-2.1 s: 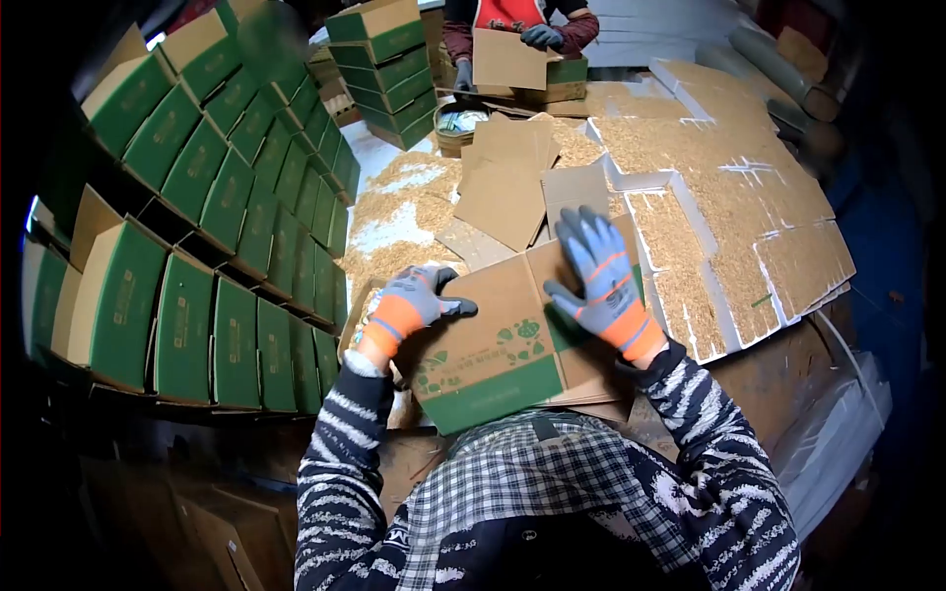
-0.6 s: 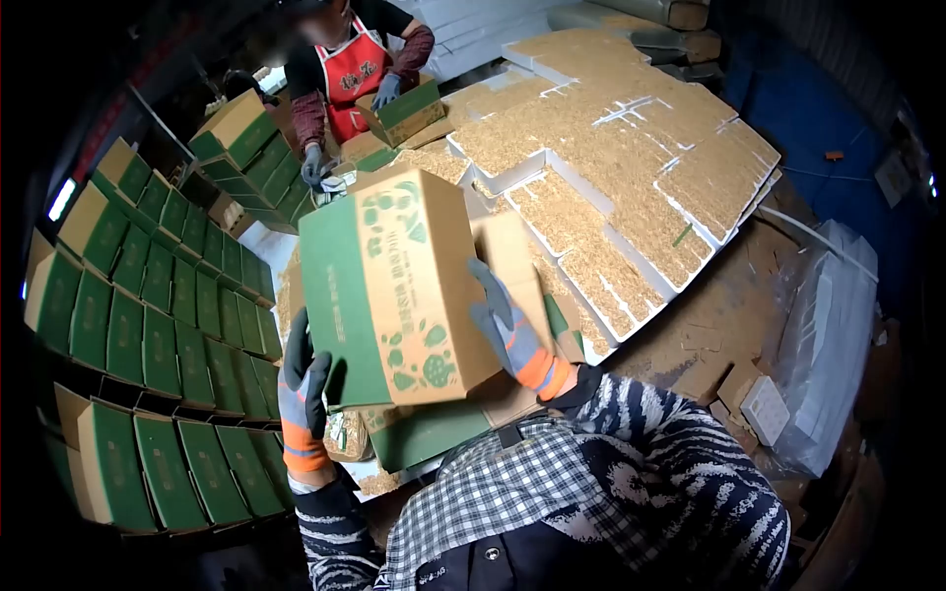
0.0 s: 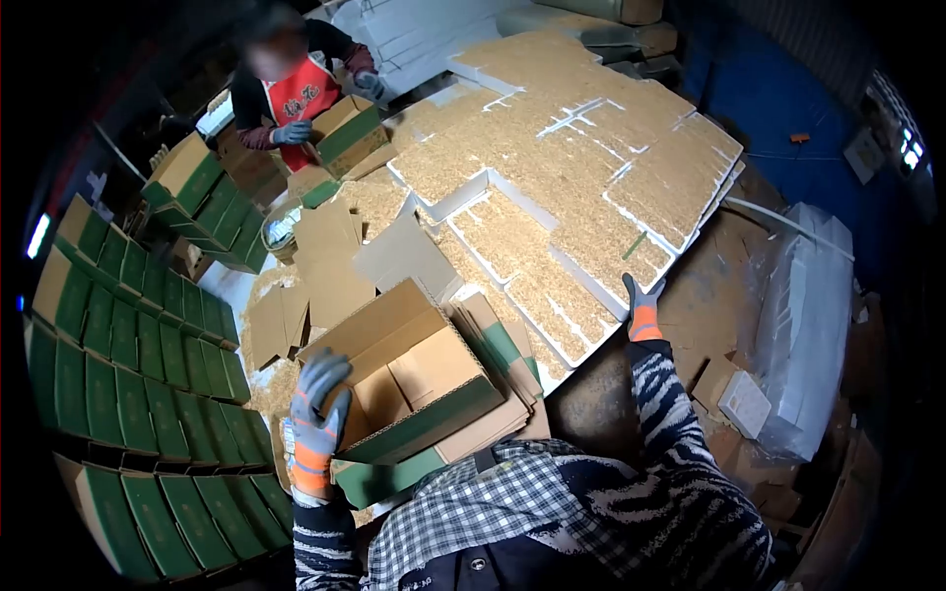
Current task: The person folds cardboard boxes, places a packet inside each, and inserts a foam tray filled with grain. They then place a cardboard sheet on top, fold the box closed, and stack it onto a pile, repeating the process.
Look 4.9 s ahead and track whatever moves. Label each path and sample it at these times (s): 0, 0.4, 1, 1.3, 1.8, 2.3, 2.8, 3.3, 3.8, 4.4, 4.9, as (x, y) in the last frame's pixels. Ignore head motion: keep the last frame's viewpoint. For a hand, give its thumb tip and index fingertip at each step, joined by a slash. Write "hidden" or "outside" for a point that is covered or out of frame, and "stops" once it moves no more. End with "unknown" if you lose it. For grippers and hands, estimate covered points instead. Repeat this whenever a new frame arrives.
green and brown cardboard box: (402, 372) (398, 377) (419, 383) (387, 364) (385, 363) (400, 371) (400, 371) (400, 371) (390, 379) (410, 371) (166, 318)
foam tray of grain: (624, 254) (575, 243) (344, 359) (377, 370) (363, 386) (357, 390) hidden hidden hidden hidden hidden
brown cardboard sheet: (405, 257) (405, 257) (405, 257) (405, 257) (414, 246) (358, 253) (408, 383) (407, 379) (407, 379) (382, 364) (150, 345)
small printed packet: hidden hidden hidden hidden hidden hidden hidden (288, 437) (358, 406) (415, 386) (184, 340)
left hand: (344, 394)/(342, 370) (320, 389)/(301, 362) (318, 389)/(298, 369) (320, 412)/(291, 375) (304, 397)/(284, 382) (297, 430)/(292, 436) (297, 434)/(294, 439) (289, 437)/(281, 432) (344, 419)/(328, 394) (377, 417)/(366, 407) unknown
right hand: (627, 275)/(661, 275) (637, 287)/(635, 262) (375, 337)/(369, 266) (422, 339)/(416, 320) (432, 256)/(438, 232) (400, 264)/(376, 260) (436, 428)/(420, 424) (410, 384)/(381, 376) (421, 340)/(399, 324) (431, 362)/(417, 312) (224, 296)/(212, 283)

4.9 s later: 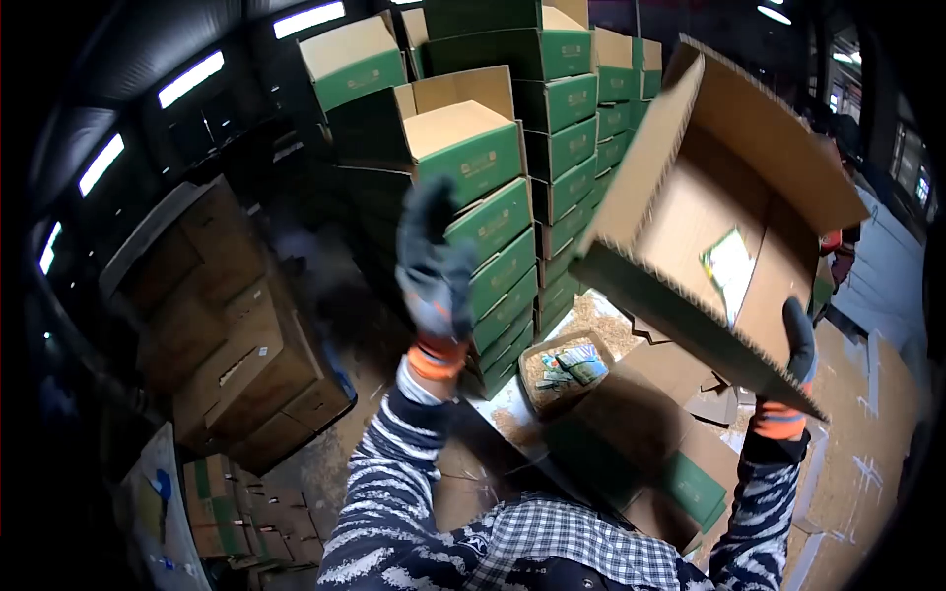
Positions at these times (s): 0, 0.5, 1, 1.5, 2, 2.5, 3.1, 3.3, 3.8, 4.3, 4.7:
green and brown cardboard box: (717, 236) (468, 32) (398, 86) (432, 89) stops
green and brown cardboard box: (643, 451) (643, 451) (643, 451) (664, 448) (734, 441) (729, 445) (728, 459) (749, 413) (705, 467) stops
foam tray of grain: (770, 556) (770, 556) (770, 556) (770, 556) (770, 556) (770, 556) (770, 556) (770, 556) (756, 564) (758, 560) (821, 461)
left hand: (464, 247)/(430, 180) (332, 139)/(343, 130) (338, 160)/(331, 144) (630, 414)/(651, 381) (706, 412)/(698, 386) (723, 353)/(726, 344) (669, 368)/(675, 355) (689, 374)/(695, 360) (668, 485)/(672, 480) (697, 400)/(707, 375) (690, 396)/(703, 383)
right hand: (791, 320)/(783, 296) (551, 19)/(599, 20) (472, 159)/(442, 96) (613, 469)/(644, 433) (752, 448)/(781, 423) (735, 486)/(733, 485) (722, 477)/(734, 441) (761, 465)/(782, 442) (746, 570)/outside (751, 590)/outside (855, 496)/(865, 474)

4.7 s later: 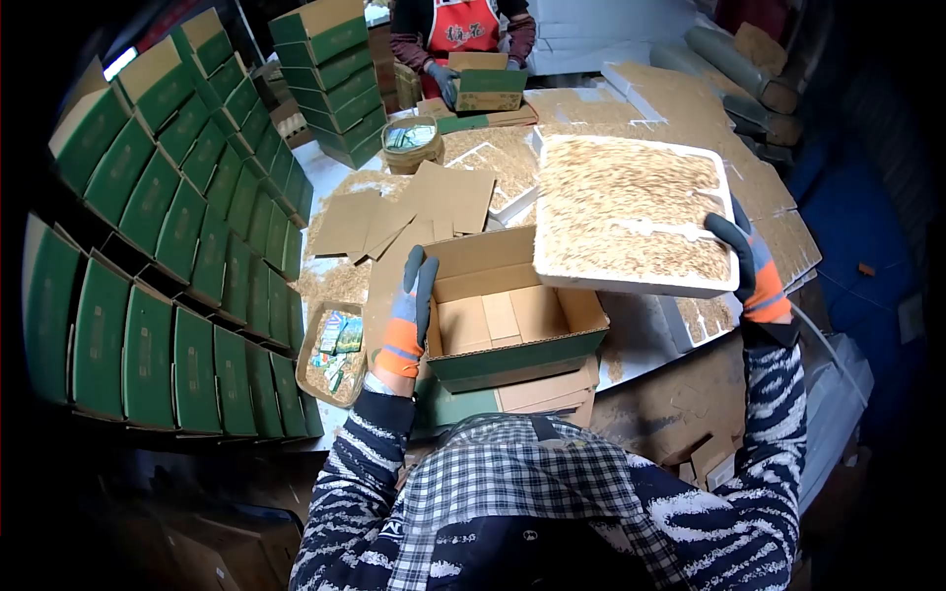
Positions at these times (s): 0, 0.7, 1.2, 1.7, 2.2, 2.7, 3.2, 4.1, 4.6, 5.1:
green and brown cardboard box: (510, 313) (489, 305) (498, 316) (504, 315) (504, 315) (495, 315) (355, 223) hidden hidden hidden
green and brown cardboard box: (503, 399) (503, 399) (503, 399) (503, 399) (503, 399) (503, 399) (503, 399) (503, 399) (503, 399) (465, 353)
foam tray of grain: (633, 214) (490, 311) (479, 313) (464, 318) hidden hidden hidden hidden hidden hidden
brown cardboard sheet: (451, 199) (451, 199) (450, 200) (458, 209) (499, 326) (500, 329) (337, 227) hidden hidden hidden
small printed packet: hidden hidden hidden (336, 335) (451, 301) (475, 311) (328, 317) hidden hidden hidden
left hand: (430, 285)/(432, 260) (398, 312)/(387, 268) (406, 302)/(396, 264) (342, 335)/(332, 334) (435, 318)/(440, 309) (451, 350)/(437, 338) (217, 400)/(235, 310) unknown
right hand: (715, 222)/(705, 189) (520, 284)/(520, 274) (484, 202)/(487, 194) (547, 230)/(537, 223) (557, 320)/(551, 326) (546, 319)/(546, 292) (485, 221)/(467, 178) unknown

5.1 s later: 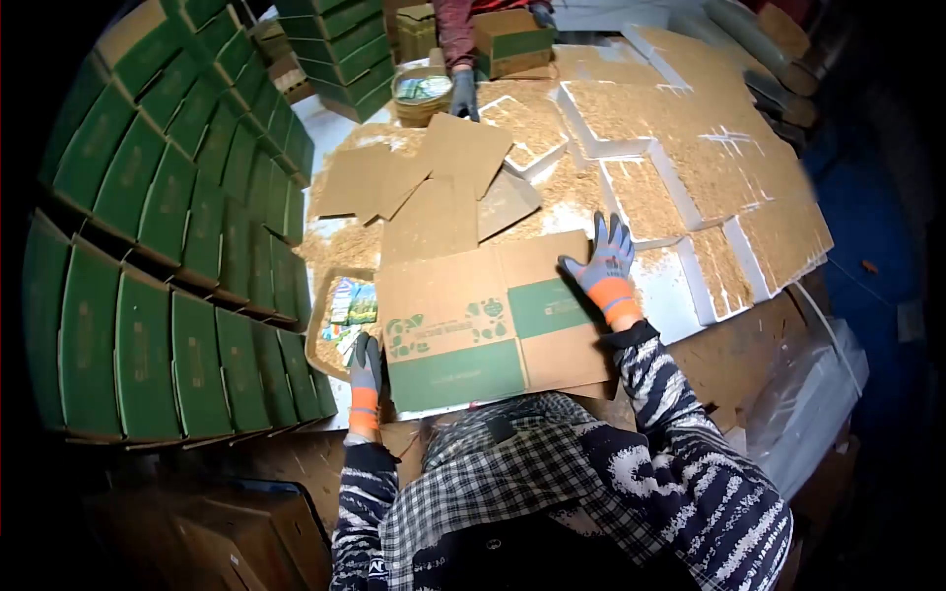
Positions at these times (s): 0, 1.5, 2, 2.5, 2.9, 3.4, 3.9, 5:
green and brown cardboard box: (495, 322) (568, 329) (579, 341) (618, 298) (613, 275) (611, 272) (606, 275) (619, 295)
stack of flattened boxes: (517, 377) (565, 349) (565, 363) (594, 333) (587, 312) (586, 302) (579, 302) (611, 359)
pile of cardboard sheets: (429, 189) (429, 189) (429, 189) (429, 189) (427, 197) (503, 165) (509, 186) (509, 186)
left hand: (373, 345)/(364, 334) (473, 314)/(432, 294) (466, 318)/(429, 313) (518, 270)/(501, 265) (380, 202)/(343, 203) (507, 170)/(482, 163) (330, 246)/(311, 267) (576, 248)/(566, 217)
right hand: (564, 259)/(599, 211) (662, 370)/(649, 355) (676, 404)/(673, 385) (697, 345)/(694, 334) (640, 291)/(650, 252) (628, 291)/(636, 252) (626, 282)/(634, 249) (624, 322)/(621, 285)

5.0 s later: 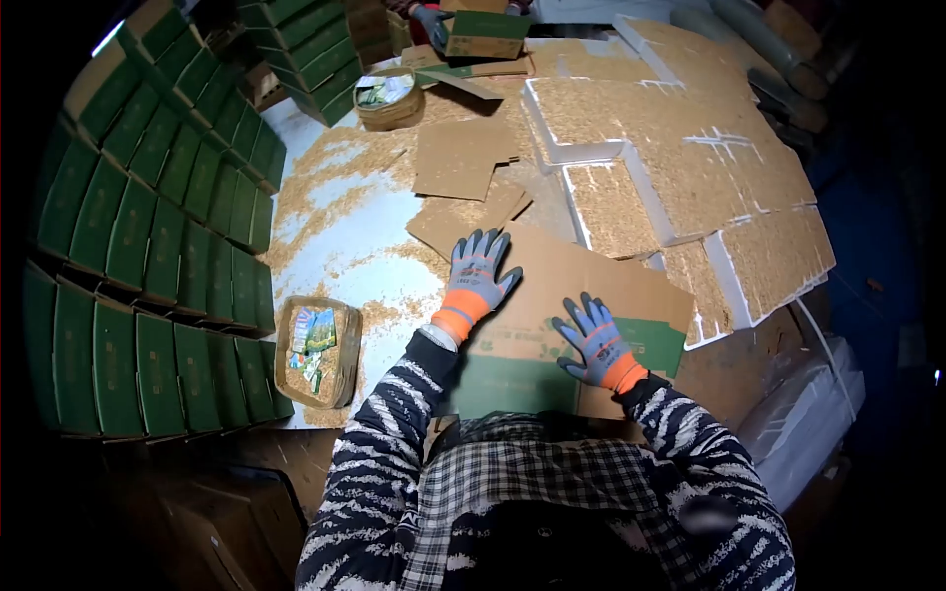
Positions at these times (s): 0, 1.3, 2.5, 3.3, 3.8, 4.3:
green and brown cardboard box: (562, 325) (673, 341) (655, 310) (608, 320) (603, 306) (563, 332)
foam tray of grain: (776, 259) (776, 259) (752, 262) (736, 263) (599, 305) (561, 338)
left hand: (515, 271)/(504, 237) (574, 333)/(603, 327) (612, 351)/(622, 333) (536, 269)/(536, 235) (527, 301)/(515, 244) (488, 318)/(463, 275)
right hand: (565, 356)/(564, 314) (663, 360)/(692, 311) (746, 296)/(759, 310) (801, 305)/(806, 247) (669, 313)/(672, 271) (526, 182)/(511, 161)

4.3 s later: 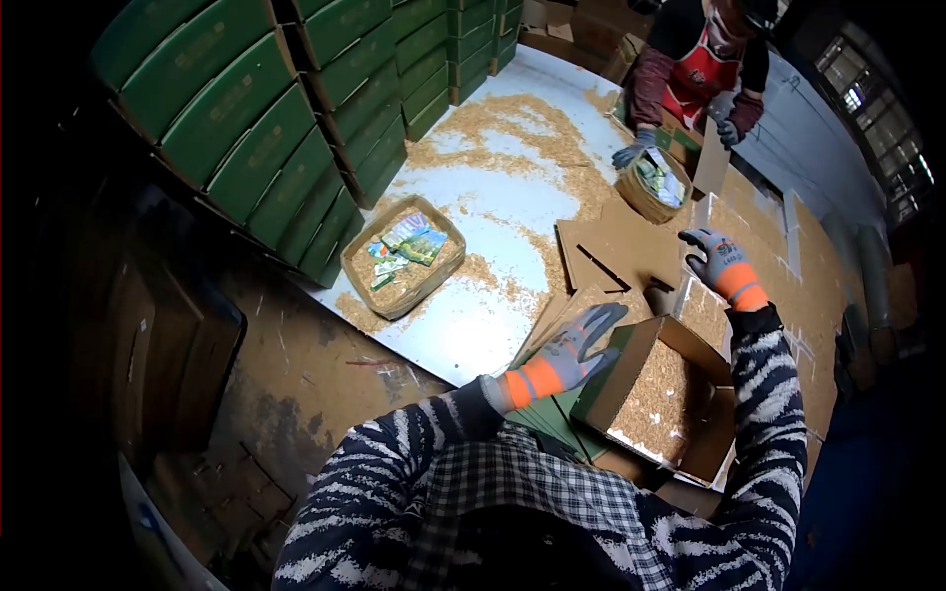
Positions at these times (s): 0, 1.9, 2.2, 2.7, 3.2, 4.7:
green and brown cardboard box: (658, 399) (665, 402) (661, 393) (569, 225) (484, 203) (484, 203)
green and brown cardboard box: (569, 406) (569, 406) (569, 406) (569, 406) (569, 406) (617, 347)
brown cardboard sheet: (636, 244) (647, 414) (658, 405) (579, 235) (482, 202) (482, 202)
small printed packet: hidden (654, 391) (653, 387) (551, 242) (456, 207) (456, 207)
wicker basket of packets: (402, 256) (402, 256) (402, 256) (404, 259) (416, 288) (760, 565)
left hand: (613, 350)/(618, 306) (627, 379)/(608, 347) (615, 355)/(598, 329) (419, 300)/(424, 276) (391, 326)/(406, 316) (687, 391)/(707, 384)
right hand: (689, 275)/(688, 251) (690, 430)/(701, 407) (699, 424)/(715, 397) (619, 264)/(648, 245) (558, 257)/(569, 230) (675, 450)/(697, 429)

